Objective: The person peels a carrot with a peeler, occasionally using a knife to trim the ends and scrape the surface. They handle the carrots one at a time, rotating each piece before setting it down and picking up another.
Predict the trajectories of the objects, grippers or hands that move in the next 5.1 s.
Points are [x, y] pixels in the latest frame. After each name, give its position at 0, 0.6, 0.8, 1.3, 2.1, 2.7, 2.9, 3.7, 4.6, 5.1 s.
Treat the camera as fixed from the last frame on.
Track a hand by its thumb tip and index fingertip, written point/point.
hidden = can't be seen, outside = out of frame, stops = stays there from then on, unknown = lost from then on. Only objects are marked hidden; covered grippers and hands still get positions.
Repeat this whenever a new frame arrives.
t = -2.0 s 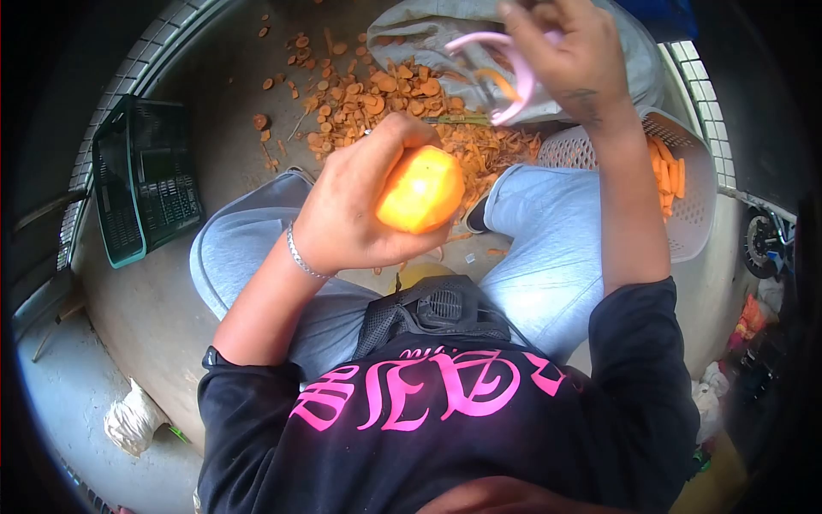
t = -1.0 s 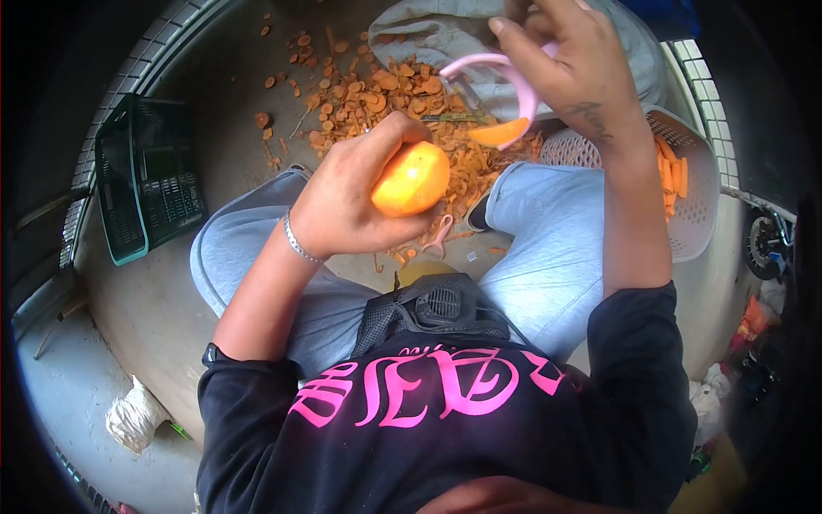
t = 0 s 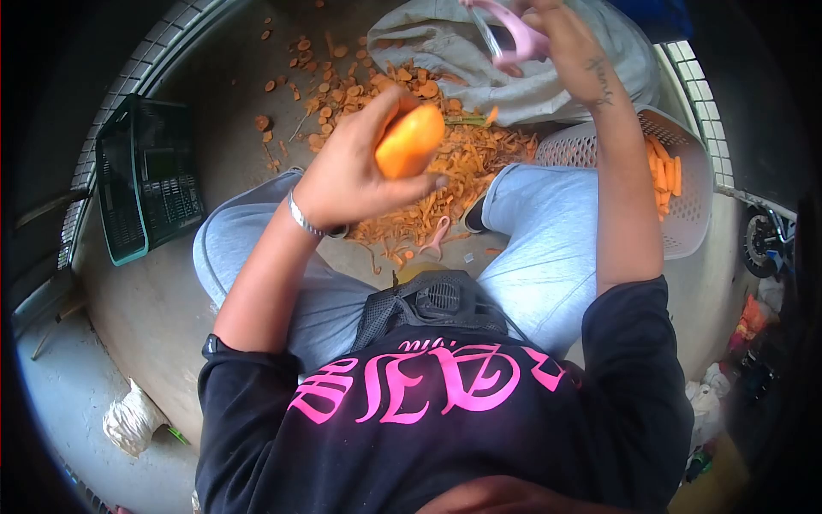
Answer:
short peeled carrot: [410, 141] [457, 130] [639, 131] hidden hidden hidden hidden hidden hidden hidden
light pink Y-shaped peeler: [520, 32] [500, 113] [684, 154] [442, 113] [398, 90] [395, 85] [420, 144] stops
long tapered carrot: hidden hidden hidden hidden [377, 104] [326, 69] [345, 77] [375, 79] [401, 89] [395, 95]
green-handled knife: [462, 120] [462, 120] [462, 120] [462, 120] [462, 120] [462, 120] [462, 120] hidden [423, 54] [419, 58]
left hand: [439, 183]/[419, 118] [457, 169]/[432, 79] [423, 144]/[384, 64] [353, 117]/[305, 81] [355, 122]/[327, 121] [343, 82]/[330, 72] [358, 95]/[352, 73] [389, 104]/[377, 90] [434, 121]/[427, 101] [426, 123]/[421, 104]
right hand: outside/[497, 16] [457, 139]/[464, 109] [657, 146]/[668, 116] [469, 118]/[454, 124] [386, 110]/[386, 111] [399, 116]/[396, 113] [433, 135]/[437, 127] [464, 114]/[468, 104] [401, 127]/[447, 69] [394, 130]/[454, 78]

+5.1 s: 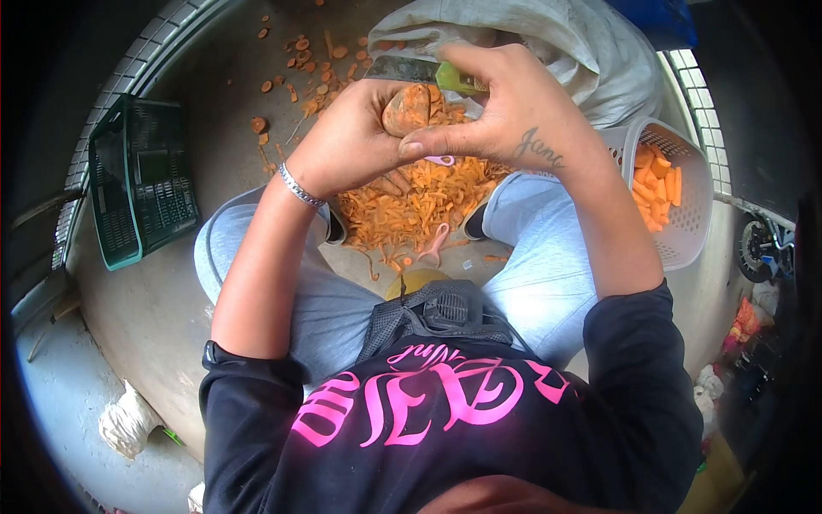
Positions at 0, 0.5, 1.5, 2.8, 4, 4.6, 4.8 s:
light pink Y-shaped peeler: [438, 159] [438, 159] [438, 159] [438, 159] [414, 153] [423, 109] [437, 85]
long tapered carrot: [407, 111] [396, 95] [394, 98] [367, 66] [386, 77] [392, 197] [397, 151]
green-handled knife: [437, 73] [426, 82] [469, 24] [464, 36] [468, 188] stops
left hand: [441, 144]/[434, 122] [425, 121]/[416, 109] [432, 110]/[429, 107] [398, 71]/[382, 51] [408, 86]/[387, 74] [397, 221]/[371, 201] [385, 151]/[369, 147]
right hand: [410, 155]/[472, 97] [392, 131]/[457, 102] [445, 51]/[463, 62] [476, 3]/[457, 55] [431, 163]/[429, 153] [430, 121]/[429, 115] [420, 103]/[434, 98]

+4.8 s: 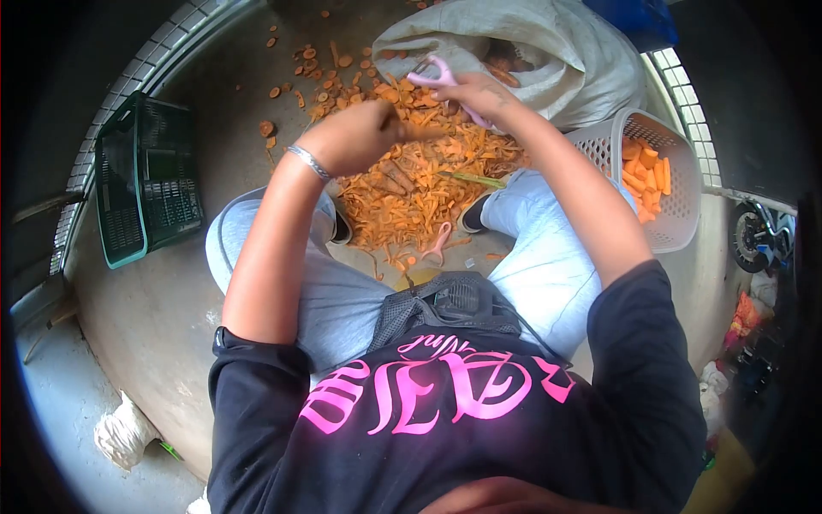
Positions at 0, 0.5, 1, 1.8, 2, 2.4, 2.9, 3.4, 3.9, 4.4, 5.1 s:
light pink Y-shaped peeler: [444, 80] [477, 36] [472, 100] [460, 105] [458, 109] [499, 46] [466, 110] [511, 45] [489, 84] [527, 37] [464, 118]
long tapered carrot: [414, 131] [413, 106] [414, 108] [425, 122] [424, 131] [424, 123] [428, 123] [435, 119] [437, 121] [432, 118] [427, 140]
left hand: [404, 129]/[387, 129] [413, 60]/[440, 92] [417, 72]/[442, 96] [422, 88]/[440, 102] [427, 94]/[444, 105] [425, 80]/[449, 116] [430, 86]/[451, 104] [428, 81]/[458, 128] [433, 88]/[458, 125] [428, 76]/[450, 129] [440, 105]/[456, 117]
right hand: [430, 95]/[440, 94] [447, 68]/[432, 57] [479, 102]/[471, 82] [449, 111]/[473, 97] [445, 118]/[470, 103] [490, 46]/[521, 55] [454, 125]/[488, 102] [501, 36]/[534, 50] [480, 82]/[510, 83] [518, 34]/[553, 55] [452, 131]/[473, 106]

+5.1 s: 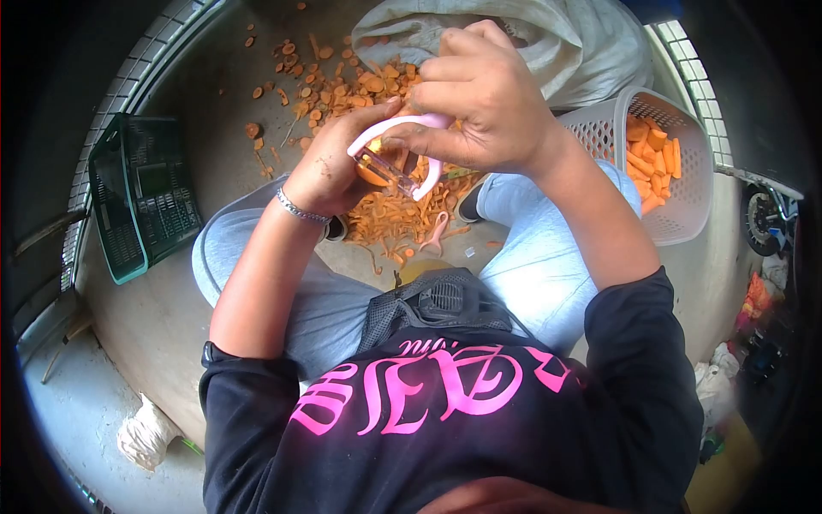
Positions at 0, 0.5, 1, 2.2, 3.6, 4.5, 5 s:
light pink Y-shaped peeler: [415, 128] [458, 27] [412, 126] [414, 124] [426, 114] [430, 119] [453, 92]
long tapered carrot: [384, 152] [372, 145] [386, 142] [387, 153] [391, 155] [396, 152] [403, 163]
left hand: [393, 111]/[419, 119] [372, 92]/[415, 127] [385, 97]/[414, 116] [390, 101]/[422, 118] [389, 107]/[421, 113] [398, 104]/[435, 123] [408, 104]/[437, 146]
right hand: [395, 151]/[423, 113] [446, 28]/[496, 41] [396, 148]/[437, 110] [397, 138]/[435, 113] [411, 128]/[452, 104] [408, 135]/[445, 112] [432, 101]/[478, 91]

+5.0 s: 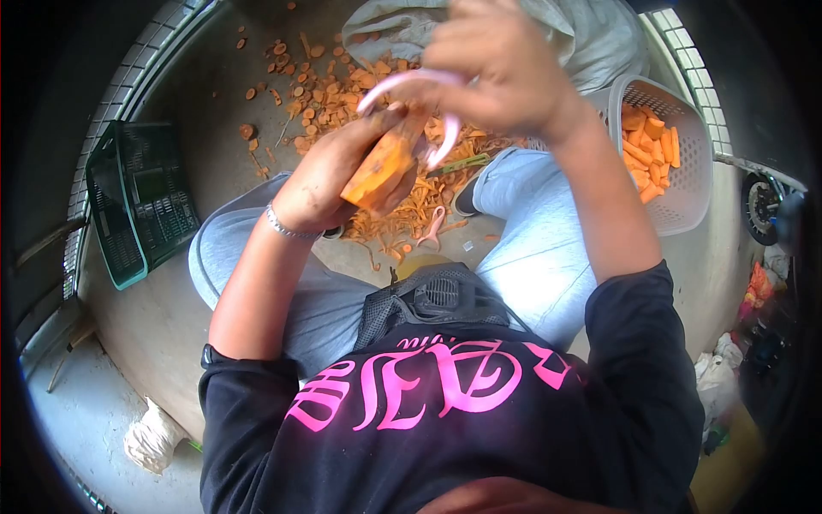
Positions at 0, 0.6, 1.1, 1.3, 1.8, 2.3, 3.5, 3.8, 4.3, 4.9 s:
light pink Y-shaped peeler: [432, 85] [418, 98] [407, 123] [444, 54] [424, 94] [413, 110] [412, 114] [471, 14] [404, 136] [438, 62]
long tapered carrot: [387, 159] [380, 146] [387, 163] [379, 153] [379, 136] [386, 151] [383, 159] [377, 135] [372, 156] [375, 156]
left hand: [389, 100]/[421, 141] [373, 97]/[409, 130] [384, 125]/[418, 130] [381, 107]/[405, 152] [361, 98]/[404, 109] [374, 104]/[412, 122] [371, 108]/[403, 129] [363, 97]/[404, 128] [365, 102]/[405, 125] [371, 101]/[410, 144]
right hand: [410, 95]/[459, 82] [392, 98]/[445, 88] [378, 135]/[415, 112] [425, 61]/[470, 55] [400, 68]/[439, 84] [391, 74]/[426, 85] [387, 82]/[426, 91] outside/[491, 10] [375, 113]/[405, 110] [423, 29]/[459, 46]

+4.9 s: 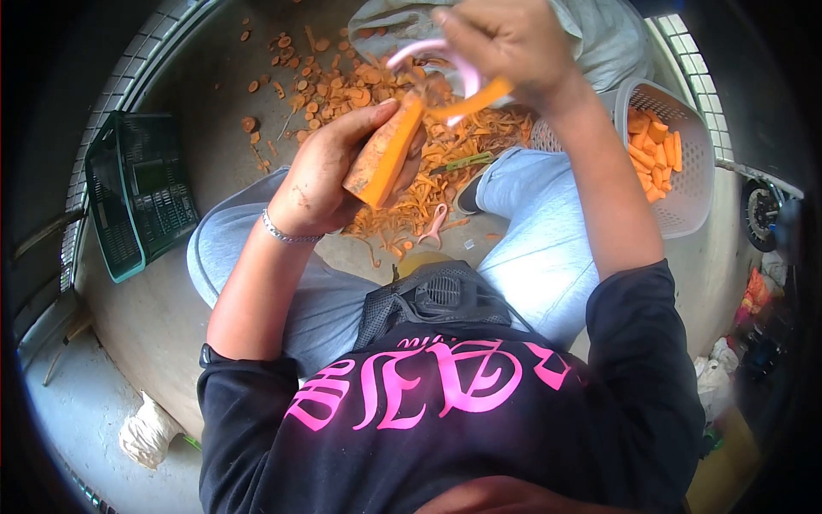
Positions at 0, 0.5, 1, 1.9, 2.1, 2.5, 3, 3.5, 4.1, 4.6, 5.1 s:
light pink Y-shaped peeler: [455, 57] [439, 82] [412, 134] [456, 55] [418, 121] [425, 107] [456, 57] [414, 128] [455, 56] [416, 136] [519, 12]
long tapered carrot: [388, 149] [378, 133] [387, 157] [393, 130] [382, 145] [388, 151] [386, 127] [384, 133] [385, 128] [393, 133] [402, 138]
left hand: [386, 93]/[424, 138] [359, 79]/[410, 110] [388, 106]/[417, 126] [379, 86]/[419, 130] [376, 83]/[416, 117] [380, 93]/[420, 121] [377, 88]/[414, 122] [379, 90]/[411, 117] [374, 85]/[411, 120] [391, 130]/[408, 122] [382, 87]/[410, 145]
right hand: [441, 23]/[476, 42] [424, 44]/[452, 63] [394, 95]/[430, 102] [444, 22]/[470, 47] [397, 88]/[427, 96] [402, 68]/[446, 80] [445, 22]/[472, 38] [392, 98]/[418, 100] [441, 23]/[467, 48] [393, 106]/[419, 107] outside/[537, 15]

